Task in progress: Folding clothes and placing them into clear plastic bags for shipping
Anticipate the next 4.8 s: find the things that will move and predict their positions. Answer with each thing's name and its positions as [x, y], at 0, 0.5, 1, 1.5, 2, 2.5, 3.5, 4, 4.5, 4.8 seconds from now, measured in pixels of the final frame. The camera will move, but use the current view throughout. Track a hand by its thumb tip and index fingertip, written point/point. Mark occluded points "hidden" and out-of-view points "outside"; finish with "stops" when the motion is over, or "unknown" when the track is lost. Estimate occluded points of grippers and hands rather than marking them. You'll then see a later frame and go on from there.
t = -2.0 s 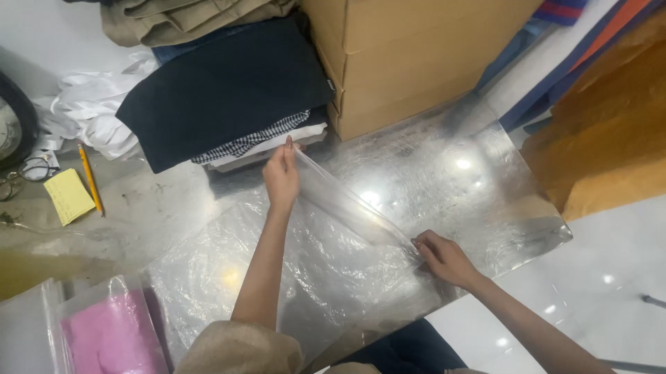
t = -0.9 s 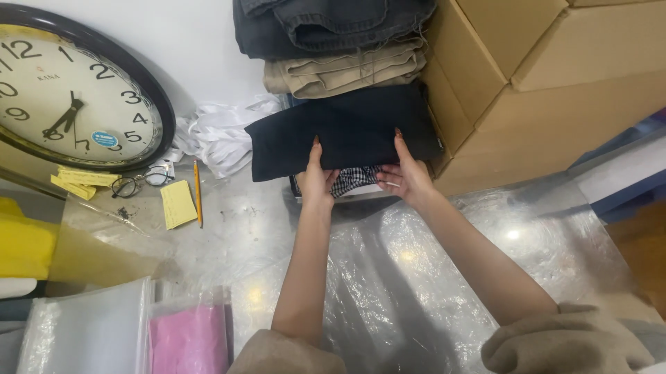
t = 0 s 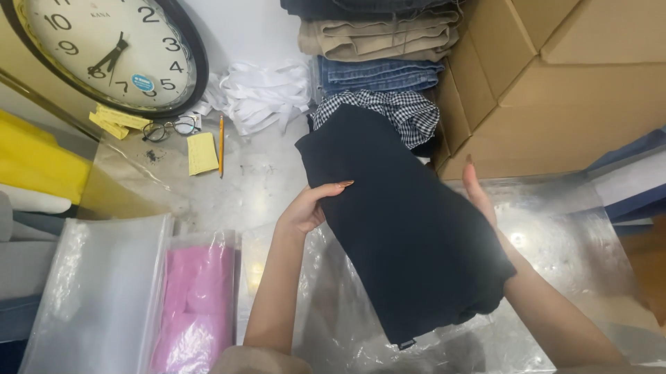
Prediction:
folded black garment: [401, 223] [464, 236] [559, 246] [579, 276] [564, 266] [558, 262] [535, 293] [548, 303] [460, 283] [434, 273]
clear plastic zip bag: [328, 296] [328, 296] [328, 296] [328, 296] [328, 296] [328, 296] [337, 290] [357, 270] [398, 274] [386, 264]
left hand: [343, 187]/[347, 176] [448, 207]/[436, 205] [506, 214]/[440, 196] [529, 258]/[510, 214] [457, 244]/[432, 248] [456, 252]/[439, 254] [438, 263]/[426, 268] [474, 272]/[465, 268] [523, 312]/[500, 305] [444, 365]/outside
right hand: [451, 175]/[414, 180] [473, 231]/[482, 184] [550, 237]/[541, 234] [540, 258]/[530, 259] [548, 237]/[540, 238] [557, 231]/[551, 234] [526, 269]/[512, 268] [518, 286]/[500, 284] [444, 255]/[435, 253] [432, 236]/[427, 234]

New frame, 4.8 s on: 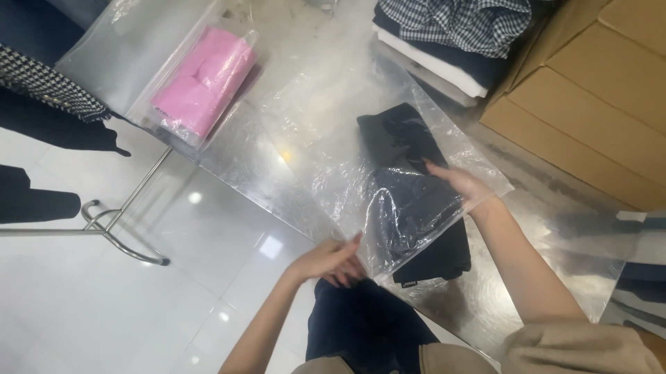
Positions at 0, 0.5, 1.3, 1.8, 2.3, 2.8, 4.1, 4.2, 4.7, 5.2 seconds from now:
folded black garment: [414, 194] [382, 161] [355, 142] [356, 141] [328, 136] [325, 117] [307, 96] [306, 97] [301, 91] [292, 99]
clear plastic zip bag: [380, 161] [367, 152] [358, 155] [349, 155] [337, 158] [333, 160] [342, 160] [342, 160] [346, 156] [338, 156]
left hand: [359, 236]/[361, 264] [366, 260]/[365, 265] [327, 217]/[331, 227] [333, 228]/[334, 229] [307, 217]/[312, 225] [312, 223]/[315, 227] [307, 210]/[306, 220] [309, 211]/[307, 221] [295, 185]/[301, 190] [273, 185]/[273, 196]
right hand: [436, 163]/[435, 166] [402, 129]/[399, 130] [354, 178]/[371, 178] [346, 186]/[353, 180] [307, 173]/[331, 181] [312, 145]/[334, 146] [347, 86]/[367, 84] [345, 83]/[363, 80] [285, 132]/[303, 128] [291, 143]/[294, 134]

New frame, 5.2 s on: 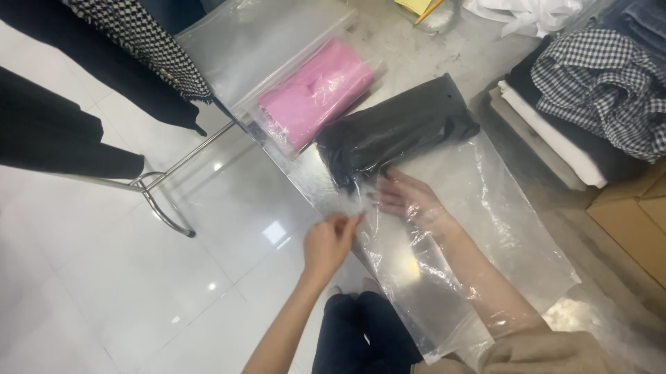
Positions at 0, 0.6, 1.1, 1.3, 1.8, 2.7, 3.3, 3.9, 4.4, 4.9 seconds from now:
folded black garment: [396, 130] [396, 130] [396, 130] [396, 130] [396, 130] [396, 130] [396, 130] [401, 146] [401, 142] [412, 146]
clear plastic zip bag: [442, 213] [443, 206] [443, 206] [440, 205] [450, 215] [462, 221] [461, 220] [441, 247] [426, 227] [425, 221]
left hand: [359, 217]/[349, 224] [387, 166]/[383, 133] [395, 168]/[382, 135] [396, 213]/[384, 177] [435, 324]/[436, 341] [417, 299]/[421, 312] [381, 293]/[381, 300] [358, 274]/[336, 257] [345, 191]/[328, 187] [354, 167]/[339, 155]
right hand: [389, 180]/[388, 167] [491, 231]/[467, 225] [529, 272]/[491, 262] [499, 295]/[505, 291] [456, 315]/[445, 321] [426, 293]/[423, 308] [545, 260]/[547, 273] [552, 317]/[544, 325] [531, 203]/[527, 202] [490, 169]/[492, 177]

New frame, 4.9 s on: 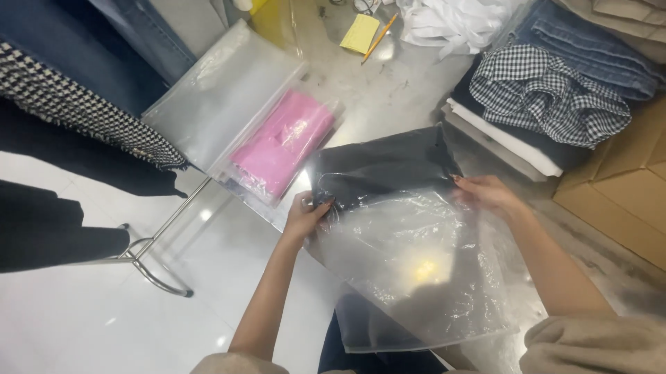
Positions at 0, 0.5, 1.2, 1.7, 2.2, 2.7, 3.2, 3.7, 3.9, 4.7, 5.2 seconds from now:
folded black garment: [383, 168] [409, 178] [424, 189] [443, 164] [449, 122] [424, 186] [417, 222] [429, 218] stops
clear plastic zip bag: [408, 239] [414, 248] [420, 243] [432, 216] [446, 136] [423, 180] [411, 200] [418, 198] stops
left hand: [331, 202]/[315, 192] [343, 208]/[340, 204] [335, 167]/[335, 175] [332, 144]/[330, 143] [314, 117]/[314, 140] [335, 205]/[324, 230] [332, 254]/[326, 256] [390, 159]/[380, 130] [384, 152]/[375, 149] [388, 143]/[380, 126] [433, 200]/[449, 176]
right hand: [457, 178]/[462, 183] [496, 193]/[490, 197] [522, 189]/[511, 192] [563, 160]/[551, 165] [590, 120]/[569, 131] [527, 189]/[511, 195] [499, 231]/[504, 241] [405, 191]/[404, 187] [384, 191]/[385, 195] [396, 197]/[394, 195] [447, 201]/[450, 208]

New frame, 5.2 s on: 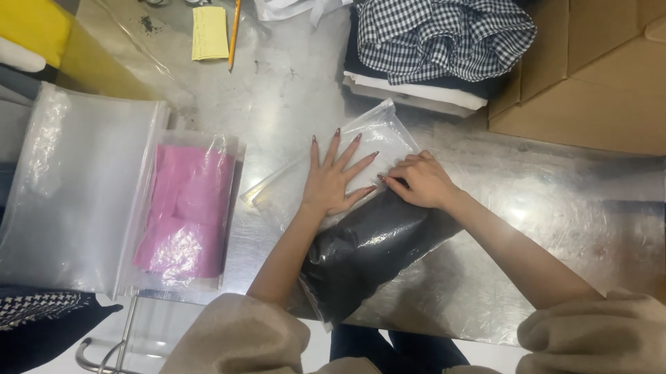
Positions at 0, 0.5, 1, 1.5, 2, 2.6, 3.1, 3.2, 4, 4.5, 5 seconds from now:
folded black garment: [380, 241] [380, 241] [380, 241] [380, 241] [380, 241] [380, 241] [380, 241] [380, 241] [394, 265] [385, 246] [366, 193]
clear plastic zip bag: [354, 210] [354, 210] [354, 210] [354, 210] [354, 210] [354, 210] [354, 210] [354, 210] [371, 224] [370, 219] [365, 186]
left hand: [372, 190]/[376, 155] [361, 207]/[336, 160] [344, 201]/[322, 165] [344, 201]/[320, 169] [306, 188]/[307, 165] [305, 191]/[307, 167] [362, 198]/[349, 168] [358, 198]/[349, 168] [331, 297]/[323, 260] [253, 262]/[286, 228] [285, 208]/[281, 208]
right hand: [386, 182]/[393, 185] [358, 172]/[355, 138] [343, 168]/[347, 133] [341, 171]/[346, 136] [322, 216]/[318, 210] [307, 257]/[316, 252] [401, 185]/[405, 182] [403, 190]/[405, 185] [445, 211]/[452, 164] [442, 184]/[435, 182] [460, 131]/[435, 164]

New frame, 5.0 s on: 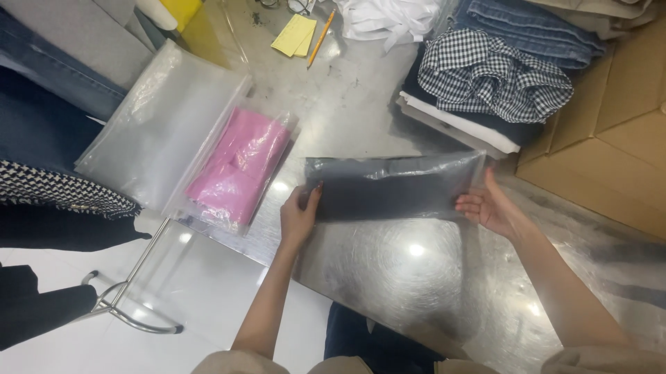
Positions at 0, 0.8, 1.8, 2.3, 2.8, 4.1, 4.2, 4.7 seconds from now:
folded black garment: [393, 189] [385, 190] [244, 161] [233, 159] [238, 162] stops
clear plastic zip bag: [393, 187] [386, 188] [245, 161] [234, 159] stops
clear plastic zip bag: [164, 127] [164, 127] [164, 127] [164, 127] [171, 123] [382, 176] [403, 193] [446, 236]
left hand: [320, 185]/[315, 188] [323, 193]/[308, 192] [217, 216]/[211, 217] [194, 209]/[137, 217] [207, 171]/[205, 153] [329, 180]/[308, 165] [345, 184]/[337, 181] [446, 210]/[419, 214]
right hand: [490, 166]/[460, 192] [447, 165]/[462, 177] [264, 86]/[279, 73] [268, 86]/[280, 64] [297, 130]/[304, 108] [411, 164]/[401, 152] [436, 171]/[427, 159] [523, 199]/[528, 174]

